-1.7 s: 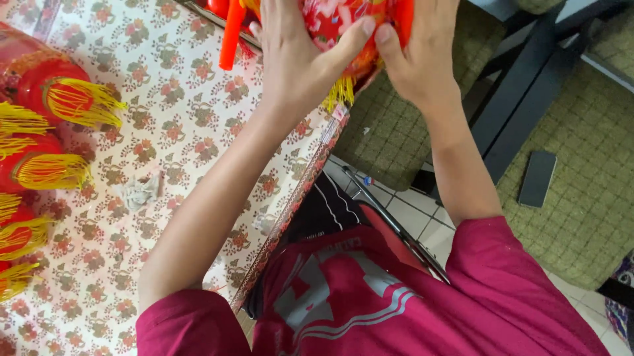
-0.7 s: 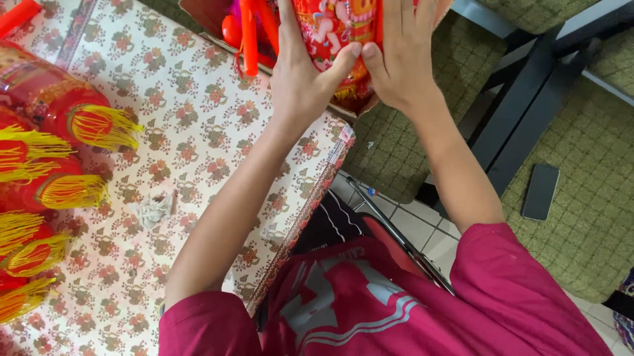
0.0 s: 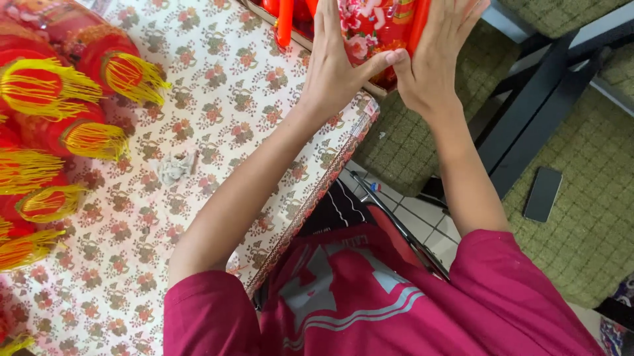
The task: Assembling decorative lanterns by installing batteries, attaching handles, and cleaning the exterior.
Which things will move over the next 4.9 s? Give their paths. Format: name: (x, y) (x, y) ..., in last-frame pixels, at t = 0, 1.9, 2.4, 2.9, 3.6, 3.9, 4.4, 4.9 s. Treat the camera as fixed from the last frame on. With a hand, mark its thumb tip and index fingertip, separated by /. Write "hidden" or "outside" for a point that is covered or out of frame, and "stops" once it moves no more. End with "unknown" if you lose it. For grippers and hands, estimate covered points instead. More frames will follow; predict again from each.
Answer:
large red cylindrical lantern: (376, 25) (416, 4) (416, 4) (416, 4) (416, 4) (416, 4) hidden hidden
small red lantern with pink roof: hidden hidden outside (129, 201) (97, 241) (72, 254) stops
orange handle tube: hidden outside (7, 220) (115, 257) (140, 260) (140, 266) (147, 282) (137, 271)
orange handle cap: hidden outside outside (88, 234) (144, 239) (145, 241) (146, 245) (147, 249)
left hand: (400, 56)/outside outside (16, 225)/outside (123, 255)/(90, 242) (147, 258)/(133, 252) (157, 259)/(130, 256) (132, 278)/(145, 276) (148, 263)/(126, 263)

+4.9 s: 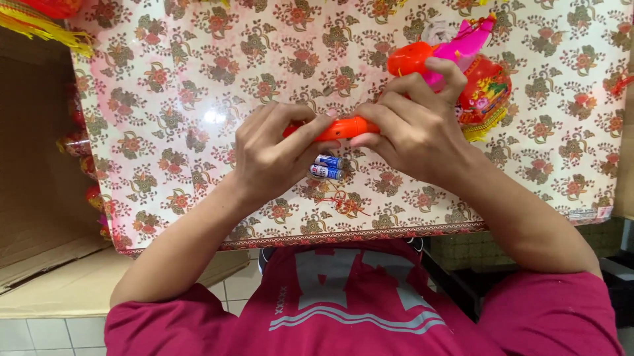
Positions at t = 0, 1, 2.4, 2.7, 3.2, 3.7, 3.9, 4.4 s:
orange handle tube: (322, 130) (321, 136) (323, 142) (330, 137) (331, 135) (319, 142) (308, 117) (313, 142)
orange handle cap: (369, 125) (368, 135) (369, 135) (369, 134) (361, 136) (350, 140) (353, 131) (363, 132)
left hand: (339, 134)/(333, 114) (343, 147)/(325, 122) (345, 168)/(323, 127) (335, 142)/(326, 126) (338, 139)/(332, 124) (342, 162)/(329, 134) (322, 126)/(321, 109) (327, 161)/(329, 130)
right hand: (346, 142)/(359, 113) (350, 156)/(366, 120) (351, 154)/(366, 120) (349, 149)/(363, 120) (342, 141)/(353, 121) (347, 127)/(351, 131) (345, 117)/(353, 119) (338, 144)/(331, 156)

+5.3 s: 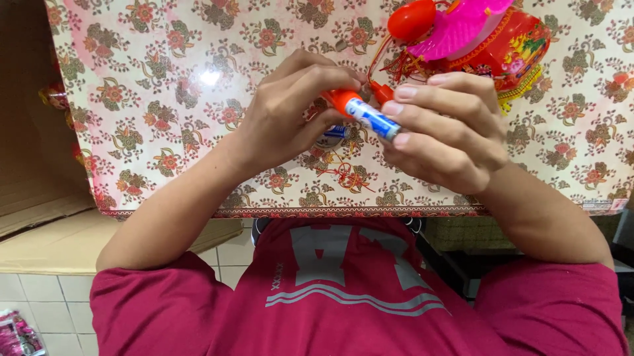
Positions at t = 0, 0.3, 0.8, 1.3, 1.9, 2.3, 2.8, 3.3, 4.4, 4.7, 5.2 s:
orange handle tube: (337, 97) (341, 100) (342, 104) (347, 115) (341, 105) (334, 93) (334, 95) (344, 115) (328, 94) (335, 96) (338, 101)
orange handle cap: (381, 93) (381, 93) (381, 93) (381, 93) (381, 93) (381, 93) (381, 93) (381, 93) (381, 93) (380, 93) (363, 119)
blue and white battery: (372, 118) (381, 123) (400, 118) (367, 122) hidden hidden hidden hidden hidden hidden hidden
blue and white battery: (334, 132) (334, 132) (334, 132) (334, 132) (334, 132) (332, 135) (411, 112) (365, 120) (348, 87) (356, 88) (359, 95)
left hand: (354, 111)/(355, 83) (354, 110)/(354, 85) (353, 112)/(353, 91) (362, 127)/(360, 102) (349, 108)/(354, 91) (351, 104)/(349, 78) (347, 107)/(346, 78) (360, 127)/(357, 105) (345, 100)/(350, 71) (351, 102)/(359, 74) (353, 107)/(364, 77)
right hand: (384, 149)/(401, 138) (391, 145)/(413, 140) (401, 130)/(425, 118) (360, 144)/(368, 126) (345, 166)/(359, 145) (345, 136)/(346, 130) (396, 121)/(404, 114) (367, 132)/(361, 130) (390, 90)/(376, 103) (395, 95)/(375, 102) (382, 107)/(368, 115)

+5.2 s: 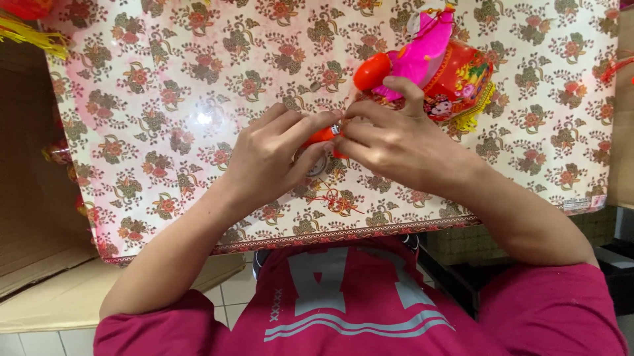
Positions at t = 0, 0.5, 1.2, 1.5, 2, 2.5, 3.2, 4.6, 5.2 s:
orange handle tube: (317, 135) (318, 123) (320, 136) (319, 138) (322, 126) (322, 125) (311, 123) (312, 132) (319, 141)
orange handle cap: (342, 148) (356, 126) (347, 129) (348, 135) (347, 120) (357, 120) (353, 118) (351, 127) (356, 132)
left hand: (331, 139)/(336, 113) (319, 129)/(326, 102) (331, 145)/(327, 128) (333, 138)/(323, 121) (322, 136)/(327, 107) (324, 135)/(322, 107) (324, 130)/(307, 111) (334, 141)/(316, 124) (332, 140)/(317, 123)
right hand: (359, 135)/(347, 144) (353, 130)/(351, 114) (348, 130)/(334, 126) (339, 137)/(339, 118) (348, 114)/(345, 111) (347, 126)/(356, 109) (344, 118)/(350, 107) (339, 133)/(349, 116) (345, 136)/(354, 120)

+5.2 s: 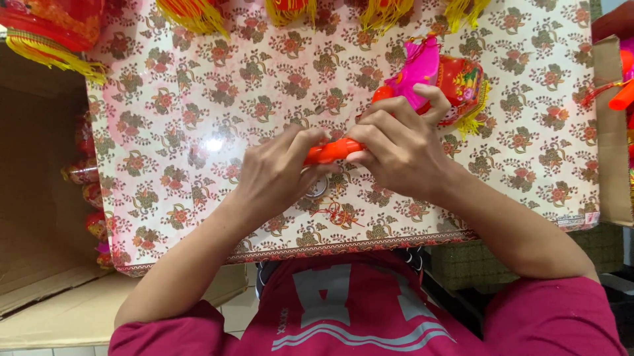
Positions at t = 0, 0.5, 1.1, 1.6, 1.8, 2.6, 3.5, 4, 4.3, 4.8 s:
small red lantern with pink roof: (444, 84) (444, 84) (389, 101) (383, 106) (382, 107) (394, 91) (423, 74) stops
orange handle tube: (320, 154) (300, 111) (283, 101) (290, 109) (289, 109) (290, 119) (324, 146) (324, 152) (328, 157) (321, 155)
orange handle cap: (353, 146) (319, 88) (294, 73) (304, 82) (303, 82) (310, 94) (351, 140) (350, 150) stops
left hand: (332, 154)/(318, 138) (300, 124)/(310, 120) (279, 120)/(296, 106) (283, 129)/(302, 115) (283, 128)/(304, 117) (296, 126)/(302, 127) (331, 153)/(324, 137) (333, 161)/(331, 146) (334, 162)/(332, 149) (339, 172)/(328, 142)
right hand: (342, 150)/(351, 137) (390, 130)/(406, 20) (399, 99)/(440, 20) (390, 111)/(429, 32) (389, 113)/(429, 32) (364, 108)/(413, 34) (343, 135)/(347, 109) (335, 162)/(349, 136) stops

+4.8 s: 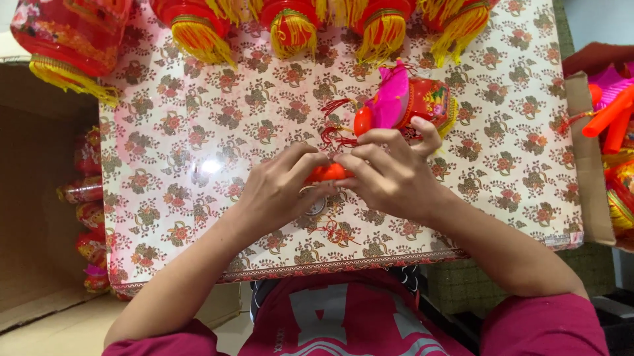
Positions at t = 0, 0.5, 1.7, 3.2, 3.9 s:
orange handle tube: (319, 174) (324, 173) (324, 172) (322, 185) (287, 151)
orange handle cap: (345, 172) (344, 172) (342, 172) (335, 158) (335, 158)
blue and white battery: hidden hidden hidden (342, 185) (307, 196)
left hand: (336, 190)/(325, 163) (329, 181)/(330, 161) (329, 179)/(329, 162) (335, 195)/(337, 174) (306, 155)/(303, 138)
right hand: (333, 183)/(342, 158) (330, 180)/(335, 156) (331, 177)/(333, 159) (341, 188)/(339, 176) (324, 203)/(316, 209)

